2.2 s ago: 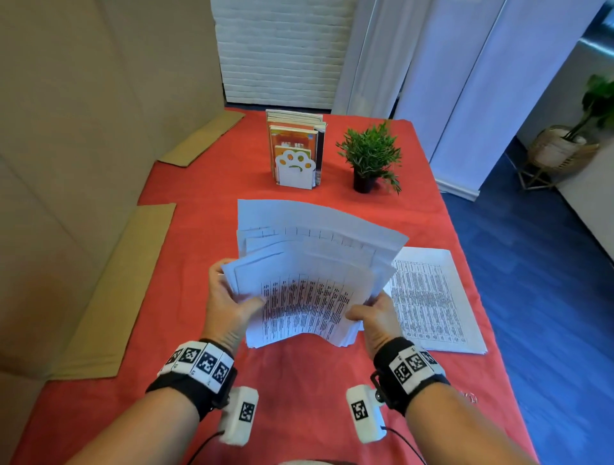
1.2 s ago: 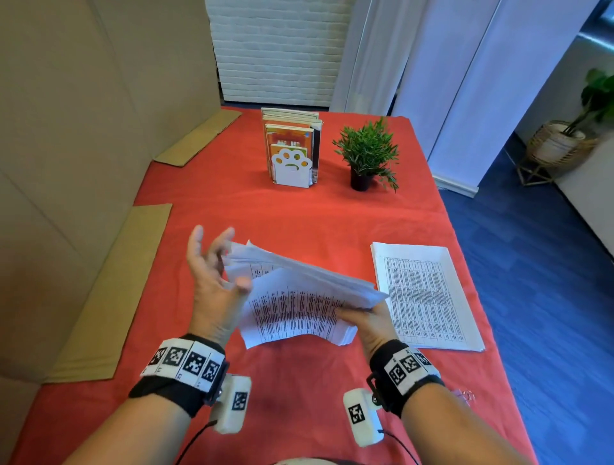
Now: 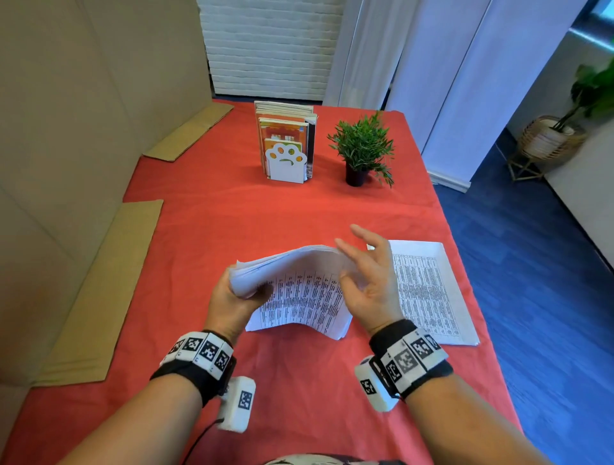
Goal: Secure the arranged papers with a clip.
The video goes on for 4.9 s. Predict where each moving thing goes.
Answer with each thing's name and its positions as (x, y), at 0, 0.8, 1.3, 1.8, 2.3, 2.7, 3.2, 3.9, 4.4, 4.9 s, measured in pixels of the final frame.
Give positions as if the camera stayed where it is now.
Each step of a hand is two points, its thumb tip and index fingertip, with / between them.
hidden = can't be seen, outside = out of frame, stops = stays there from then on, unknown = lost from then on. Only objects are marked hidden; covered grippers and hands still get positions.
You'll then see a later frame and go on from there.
stack of printed papers: (297, 290) (300, 289) (302, 292) (307, 313) (306, 357) (306, 356) (308, 361) hidden hidden hidden
stack of printed papers: (425, 291) (425, 291) (425, 291) (425, 291) (425, 291) (420, 288) (375, 257) (315, 337) (324, 300) (327, 305)
left hand: (273, 288)/(258, 270) (234, 253)/(244, 256) (262, 304)/(255, 278) (269, 306)/(265, 290) (274, 338)/(263, 334) (269, 352)/(263, 338) (265, 352)/(259, 339) (271, 325)/(271, 313) (277, 310)/(275, 292) (292, 304)/(274, 283)
right hand: (351, 273)/(340, 237) (334, 295)/(337, 283) (336, 309)/(335, 292) (351, 311)/(354, 304) (452, 323)/(471, 308) (453, 323)/(473, 317) (420, 275)/(420, 266) (353, 339)/(359, 315) (365, 314)/(364, 298) (358, 323)/(369, 290)

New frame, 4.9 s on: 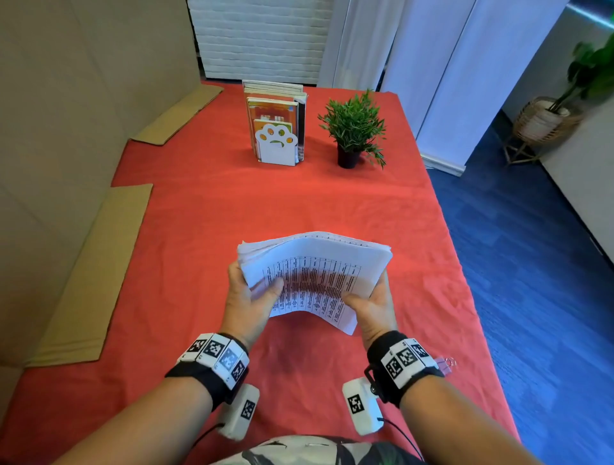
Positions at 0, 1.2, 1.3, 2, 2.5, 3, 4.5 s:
stack of printed papers: (313, 278) (312, 280) (312, 279) (305, 352) (310, 361) (306, 365) (305, 370)
pink binder clip: (445, 365) (445, 365) (445, 365) (445, 365) (445, 365) hidden (304, 294)
left hand: (280, 280)/(261, 259) (270, 278)/(258, 258) (270, 279)/(261, 255) (272, 334)/(257, 316) (278, 306)/(275, 272) (287, 294)/(291, 294) (296, 294)/(297, 297)
right hand: (345, 297)/(356, 265) (340, 289)/(342, 273) (340, 289)/(343, 273) (345, 320)/(341, 325) (351, 338)/(347, 333) (414, 339)/(413, 327) (306, 291)/(307, 287)

